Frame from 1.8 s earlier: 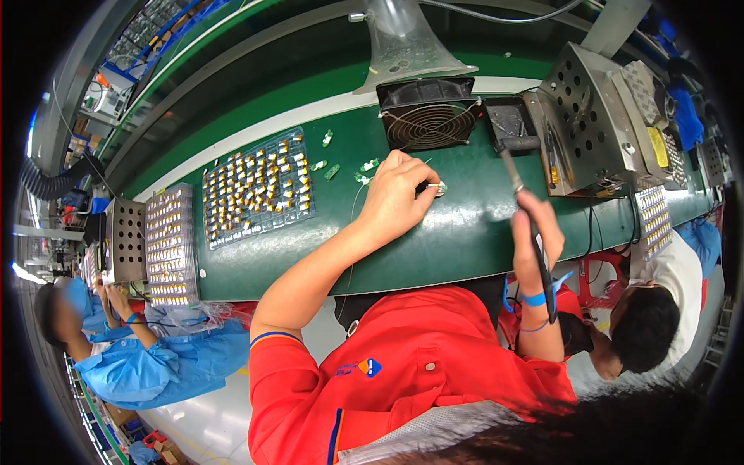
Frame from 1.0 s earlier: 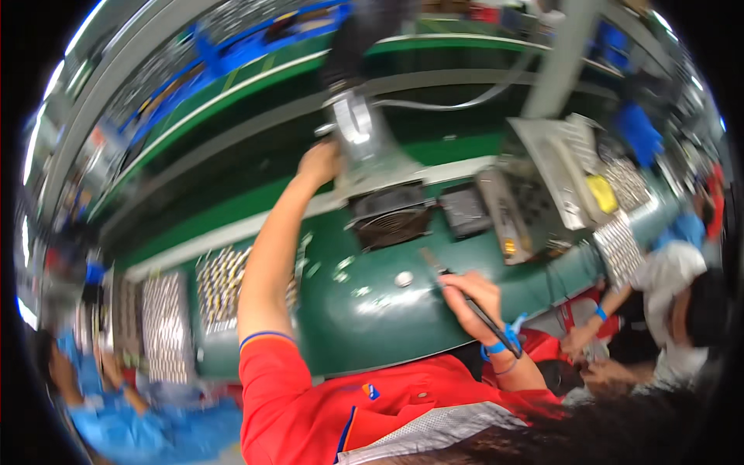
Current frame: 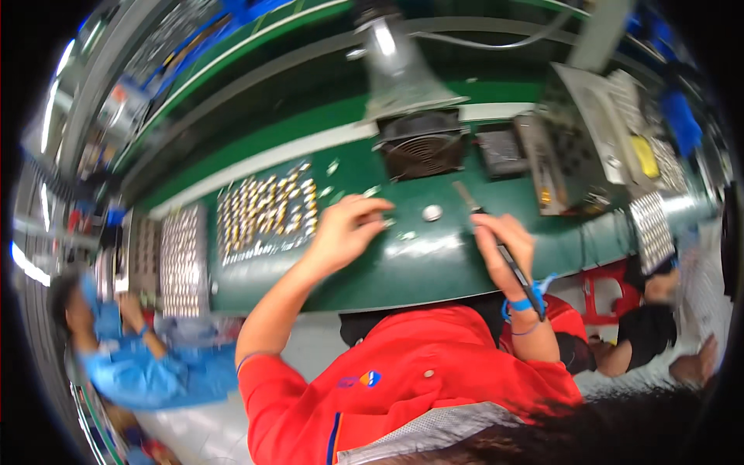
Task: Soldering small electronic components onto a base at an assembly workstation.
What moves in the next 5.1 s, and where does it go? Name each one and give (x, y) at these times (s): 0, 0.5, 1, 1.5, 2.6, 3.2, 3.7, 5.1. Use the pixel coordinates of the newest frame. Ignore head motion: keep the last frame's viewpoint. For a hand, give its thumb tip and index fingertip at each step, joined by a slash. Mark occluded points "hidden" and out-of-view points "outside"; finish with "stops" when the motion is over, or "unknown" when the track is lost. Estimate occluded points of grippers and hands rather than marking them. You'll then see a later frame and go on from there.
soldering iron: (498, 242) (506, 235) (505, 246) (490, 260) (488, 260) (492, 256) (505, 249) (489, 247)
thin solder wire: hidden (365, 222) (357, 222) (348, 225) (359, 223) hidden hidden (363, 225)
left hand: (377, 226)/(384, 208) (432, 212)/(433, 206) (410, 219)/(423, 205) (408, 217)/(416, 207) (420, 219)/(422, 214) (299, 232)/(296, 219) (315, 234)/(312, 228) (427, 220)/(427, 213)
right hand: (483, 229)/(478, 219) (493, 225)/(490, 211) (501, 244)/(496, 227) (484, 258)/(480, 245) (480, 257)/(477, 245) (487, 258)/(482, 243) (502, 247)/(497, 232) (471, 249)/(473, 231)

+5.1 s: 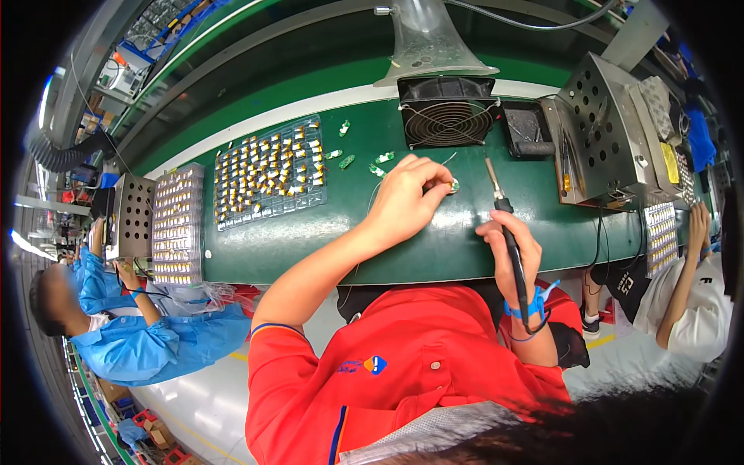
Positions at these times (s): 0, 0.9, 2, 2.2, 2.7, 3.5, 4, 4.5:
soldering iron: (508, 229) (503, 241) (507, 243) (507, 242) (507, 245) (562, 211) (533, 232) (532, 230)
thin solder wire: (374, 192) (374, 191) (378, 190) (380, 189) (378, 192) (361, 258) hidden hidden
small green circuit board: (453, 185) (453, 185) (453, 185) (453, 185) (453, 185) (452, 190) (306, 63) (306, 63)
left hand: (444, 192)/(445, 185) (443, 186)/(442, 183) (448, 189)/(449, 184) (450, 189)/(451, 185) (449, 190)/(452, 185) (425, 183)/(428, 178) (290, 98)/(290, 85) (439, 125)/(471, 84)
right hand: (489, 229)/(493, 210) (497, 237)/(495, 224) (500, 238)/(500, 225) (499, 238)/(499, 225) (497, 238)/(498, 225) (543, 186)/(552, 167) (513, 216)/(522, 196) (512, 214)/(519, 195)

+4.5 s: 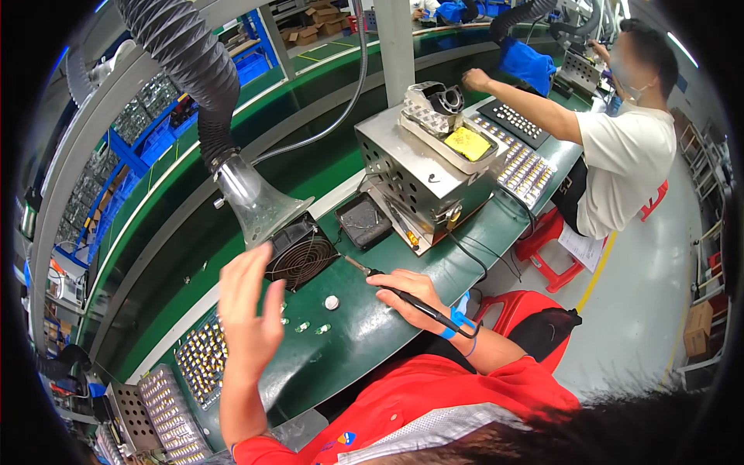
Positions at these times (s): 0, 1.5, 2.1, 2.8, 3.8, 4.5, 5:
soldering iron: (401, 294) (419, 296) (428, 287) (438, 276) (391, 314) stops
small green circuit board: (203, 265) (203, 265) (183, 289) hidden (328, 304) stops
left hand: (273, 283)/(269, 249) (345, 207)/(328, 165) (186, 291)/(182, 287) (227, 315)/(226, 311) (318, 315)/(319, 305) (321, 310)/(317, 307) (329, 307)/(325, 303)
right hand: (378, 295)/(372, 279) (406, 301)/(398, 286) (503, 166)/(507, 127) (429, 269)/(418, 255) (388, 316)/(380, 308) (381, 321)/(372, 312) unknown

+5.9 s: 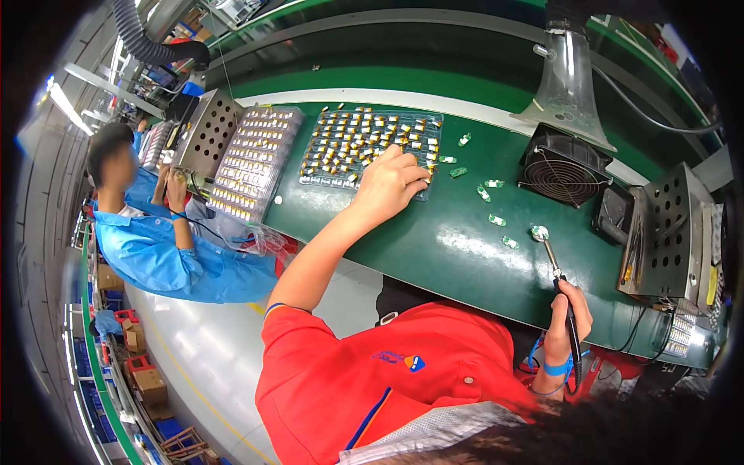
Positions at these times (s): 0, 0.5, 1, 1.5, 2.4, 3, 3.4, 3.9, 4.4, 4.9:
soldering iron: (564, 293) (564, 295) (552, 280) (571, 292) (564, 300) (566, 300) (565, 300) (566, 301) (623, 283) (582, 279)
thin solder wire: hidden hidden (525, 240) (476, 220) (473, 211) stops
small green circuit board: (539, 234) (539, 234) (539, 234) (539, 234) (539, 234) (539, 234) (539, 234) (539, 234) (536, 234) (493, 66)
small yellow and silver component: hidden hidden (524, 267) (537, 241) (537, 232) (538, 231) (540, 232) (540, 233) hidden hidden
left hand: (420, 185)/(422, 178) (424, 178)/(422, 173) (513, 266)/(517, 262) (530, 248)/(532, 245) (531, 231)/(531, 227) (531, 230)/(531, 227) (535, 234)/(535, 230) (535, 233)/(536, 230) (523, 226)/(524, 223) (455, 180)/(453, 178)
right hand: (564, 295)/(563, 282) (559, 295)/(563, 281) (523, 280)/(543, 266) (556, 288)/(568, 273) (558, 296)/(563, 284) (561, 296)/(564, 285) (560, 296)/(564, 284) (561, 296)/(565, 284) (623, 269)/(629, 253) (578, 275)/(582, 258)

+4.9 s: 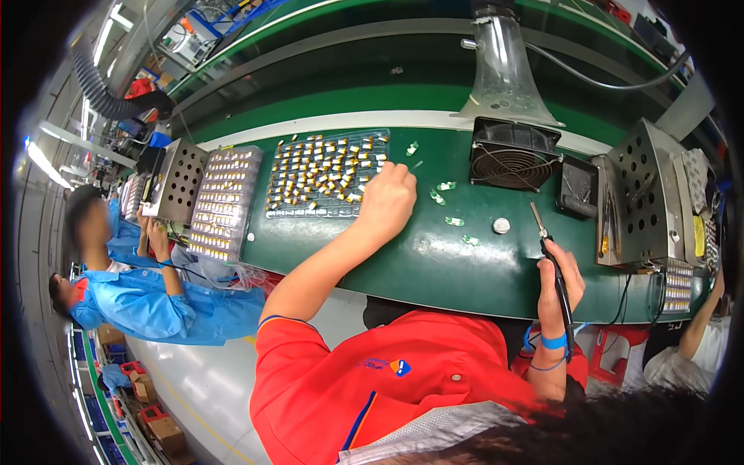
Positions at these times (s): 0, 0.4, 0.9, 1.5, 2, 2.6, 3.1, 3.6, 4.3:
soldering iron: (553, 262) (553, 265) (551, 279) (538, 287) (537, 285) (540, 285) (540, 283) (528, 269) (519, 277)
thin solder wire: (430, 213) (434, 212) (430, 214) (429, 221) (433, 221) hidden hidden (374, 277) hidden
small yellow and silver component: hidden hidden hidden hidden hidden hidden hidden (456, 222) (497, 269)
left hand: (410, 190)/(407, 188) (502, 228)/(502, 223) (486, 223)/(500, 214) (487, 228)/(487, 221) (492, 229)/(493, 222) (372, 174)/(372, 167) (380, 188)/(380, 183) (445, 225)/(448, 221) (492, 271)/(497, 264)
right hand: (548, 259)/(550, 241) (546, 260)/(549, 244) (542, 274)/(549, 259) (532, 282)/(537, 271) (531, 281)/(535, 270) (538, 284)/(537, 270) (535, 283)/(534, 268) (511, 274)/(518, 258) (504, 276)/(511, 264)

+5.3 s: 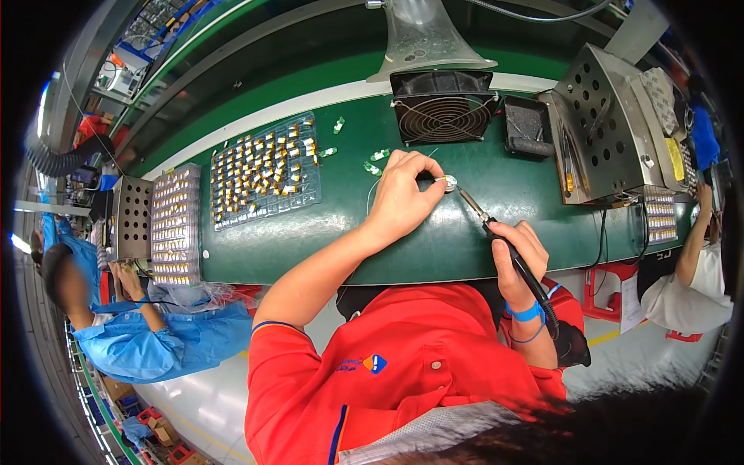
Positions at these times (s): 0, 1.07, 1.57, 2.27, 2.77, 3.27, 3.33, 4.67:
soldering iron: (502, 241) (502, 239) (500, 239) (503, 240) (556, 214) (505, 223) (503, 222) (509, 240)
thin solder wire: (371, 193) hidden (372, 193) (373, 194) (373, 194) (312, 249) (306, 256) (368, 192)
small green circuit board: (450, 183) (450, 183) (450, 183) (450, 183) (450, 182) (278, 68) (278, 68) hidden
small green circuit board: (380, 155) (380, 155) (380, 155) (380, 155) (380, 155) (380, 155) (380, 155) (446, 183)
right hand: (495, 238)/(497, 224) (495, 236)/(496, 223) (494, 235)/(495, 223) (496, 235)/(497, 222) (542, 203)/(544, 185) (497, 226)/(499, 207) (496, 228)/(497, 209) (499, 237)/(502, 225)

